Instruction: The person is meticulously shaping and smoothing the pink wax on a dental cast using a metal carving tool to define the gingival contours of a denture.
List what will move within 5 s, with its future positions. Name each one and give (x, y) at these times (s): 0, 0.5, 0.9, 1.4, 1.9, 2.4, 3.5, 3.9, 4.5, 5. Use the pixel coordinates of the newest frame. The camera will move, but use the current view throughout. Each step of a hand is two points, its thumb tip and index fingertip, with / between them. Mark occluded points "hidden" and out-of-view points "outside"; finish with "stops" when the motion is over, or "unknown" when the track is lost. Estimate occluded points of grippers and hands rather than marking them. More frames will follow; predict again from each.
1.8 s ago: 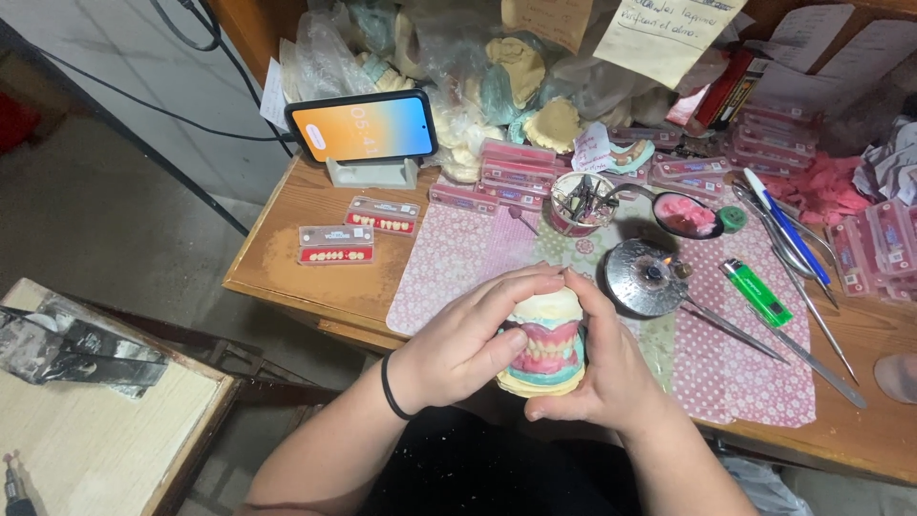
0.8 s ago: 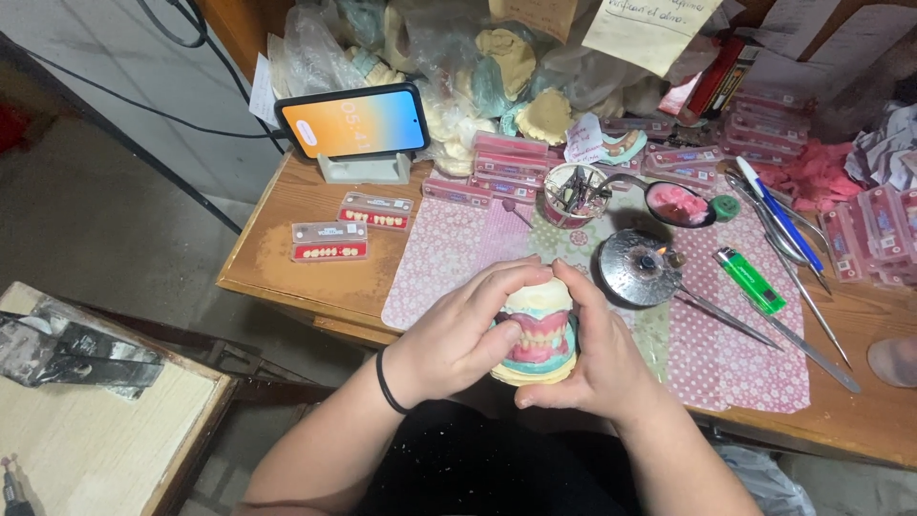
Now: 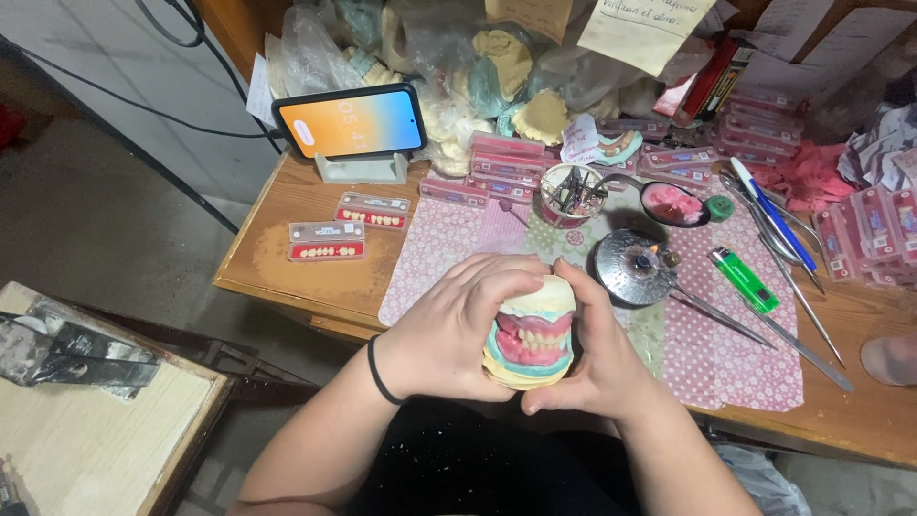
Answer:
hinged articulator with dental casts and pink wax dentures: (532, 333) (539, 344) (544, 331) (547, 315) (525, 301) (464, 278) (456, 288) (462, 289) (459, 278) (459, 278)
metal wax carving tool: (721, 317) (721, 317) (721, 317) (721, 317) (721, 317) (721, 317) (724, 316) (698, 344) (707, 311) (679, 361)
left hand: (520, 382)/(546, 279) (548, 404)/(559, 282) (547, 380)/(557, 278) (545, 344)/(566, 248) (505, 315)/(523, 226) (395, 268)/(401, 198) (381, 323)/(359, 261) (395, 323)/(361, 252) (541, 341)/(531, 314) (547, 334)/(534, 310)
right hand: (519, 410)/(557, 264) (544, 418)/(556, 265) (538, 408)/(556, 256) (530, 370)/(565, 249) (525, 371)/(554, 249) (529, 359)/(541, 247) (748, 337)/(735, 332) (677, 352)/(698, 322) (703, 307)/(688, 292) (648, 350)/(641, 330)

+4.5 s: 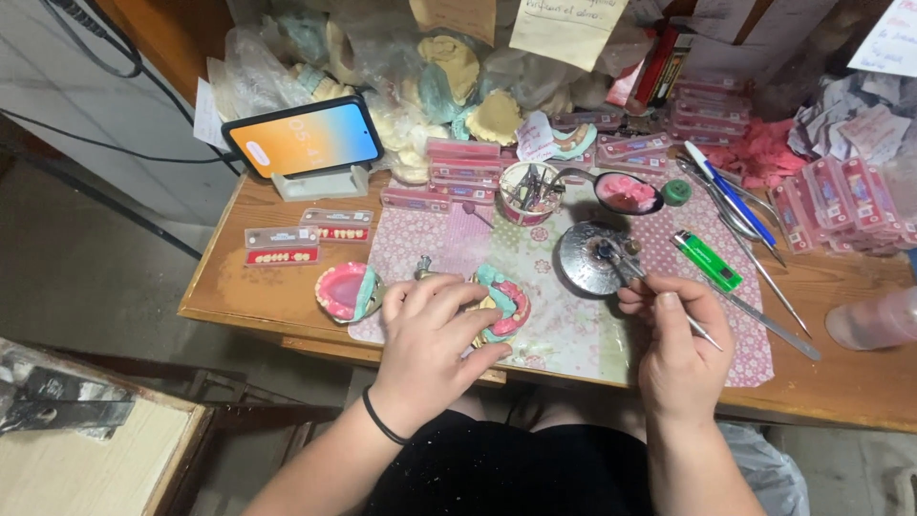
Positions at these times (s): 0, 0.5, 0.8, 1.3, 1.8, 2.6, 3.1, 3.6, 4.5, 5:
metal wax carving tool: (662, 298) (636, 351) (585, 375) (571, 373) (554, 371) (553, 377) (560, 386) (553, 382) (544, 383) (539, 386)
right hand: (665, 293)/(651, 279) (615, 340)/(608, 321) (576, 367)/(566, 365) (564, 370)/(551, 362) (560, 377)/(543, 366) (547, 372)/(531, 364) (558, 382)/(543, 378) (554, 377)/(539, 376) (545, 372)/(529, 374) (540, 369)/(524, 373)

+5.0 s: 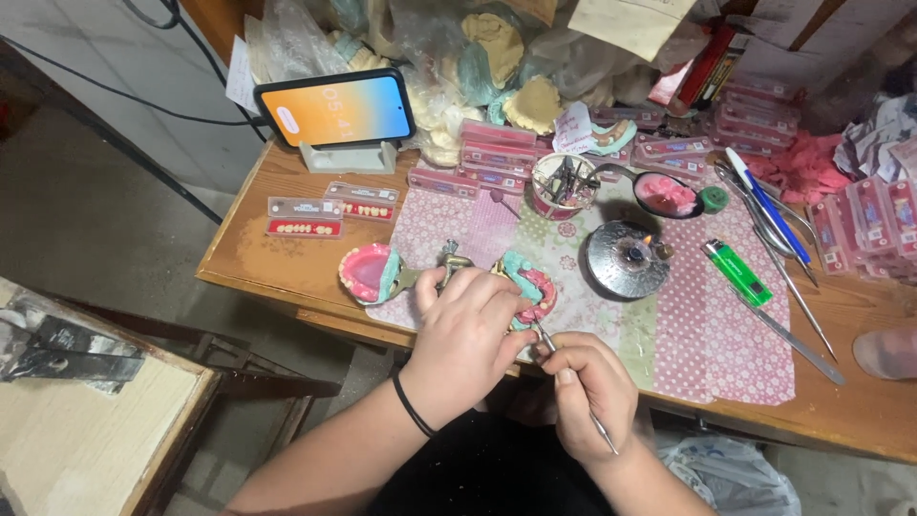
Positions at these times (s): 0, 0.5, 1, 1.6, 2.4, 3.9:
hinged articulator with dental casts and pink wax dentures: (449, 269) (449, 269) (456, 277) (453, 278) (451, 280) (498, 296)
metal wax carving tool: (575, 386) (586, 378) (593, 380) (585, 379) (587, 380) (743, 350)
left hand: (529, 336)/(524, 313) (540, 317)/(531, 315) (519, 291)/(510, 307) (534, 306)/(530, 308) (524, 289)/(508, 301) (680, 166)/(668, 164)
right hand: (564, 367)/(546, 370) (578, 367)/(562, 376) (582, 365)/(565, 376) (575, 368)/(555, 373) (576, 368)/(557, 376) (731, 334)/(719, 333)

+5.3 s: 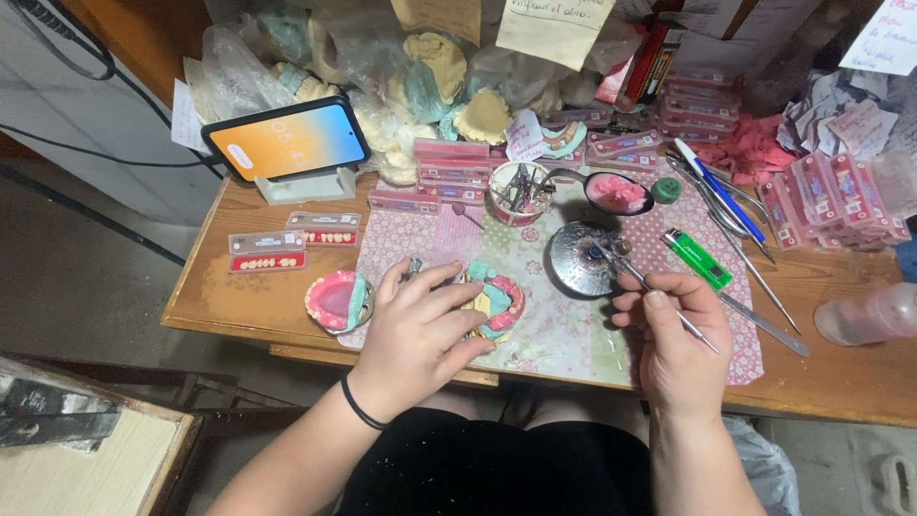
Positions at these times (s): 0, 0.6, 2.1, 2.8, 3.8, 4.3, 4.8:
metal wax carving tool: (655, 294) (663, 290) (677, 271) (605, 319) (608, 334) (685, 269) (695, 237)
left hand: (495, 341)/(483, 321) (496, 332)/(485, 314) (493, 319)/(486, 303) stops
right hand: (650, 294)/(651, 281) (679, 288)/(653, 273) (708, 262)/(683, 265) (629, 325)/(610, 318) (633, 344)/(611, 337) (713, 269)/(685, 270) (720, 229)/(691, 227)

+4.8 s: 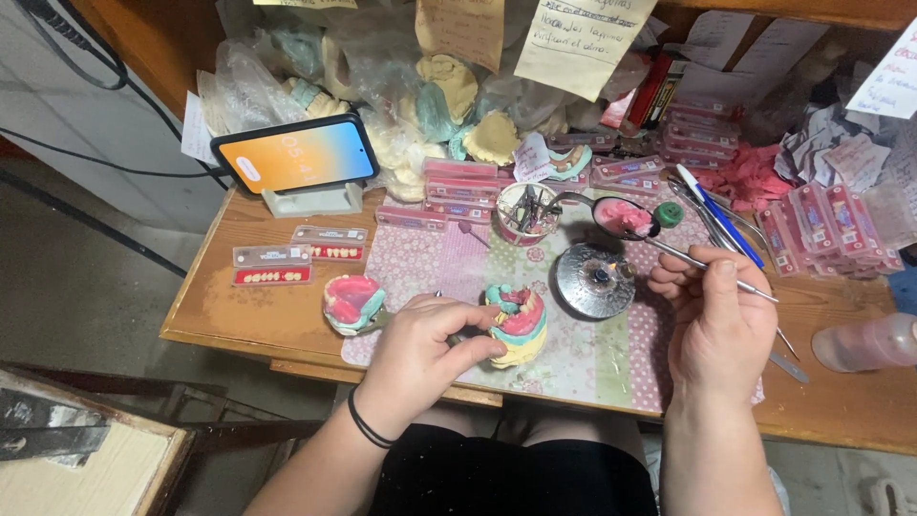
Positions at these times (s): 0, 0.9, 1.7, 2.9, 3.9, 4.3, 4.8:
metal wax carving tool: (701, 265) (608, 321) (604, 322) (612, 320) (665, 300) (666, 302) (613, 361)
right hand: (726, 258)/(696, 254) (641, 315)/(617, 316) (637, 314)/(610, 317) (641, 312)/(616, 315) (693, 301)/(672, 296) (696, 302)/(670, 299) (630, 380)/(603, 358)

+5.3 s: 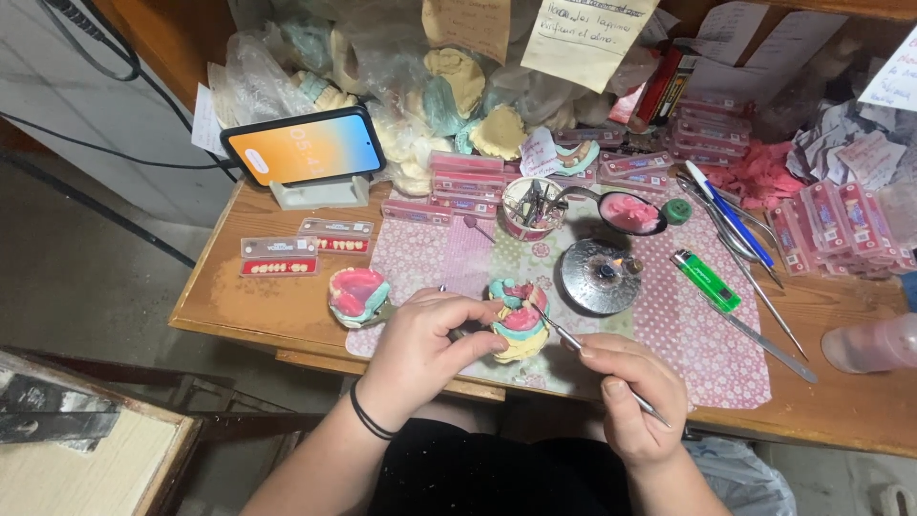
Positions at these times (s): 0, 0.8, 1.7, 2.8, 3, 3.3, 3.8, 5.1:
metal wax carving tool: (599, 364) (614, 358) (610, 356) (702, 285) (648, 333) (617, 342) (619, 338) (613, 353)
right hand: (612, 381)/(585, 357) (627, 368)/(600, 345) (624, 367)/(600, 345) (735, 283)/(698, 274) (674, 331)/(640, 325) (639, 349)/(613, 337) (643, 342)/(612, 327) (635, 359)/(606, 344)

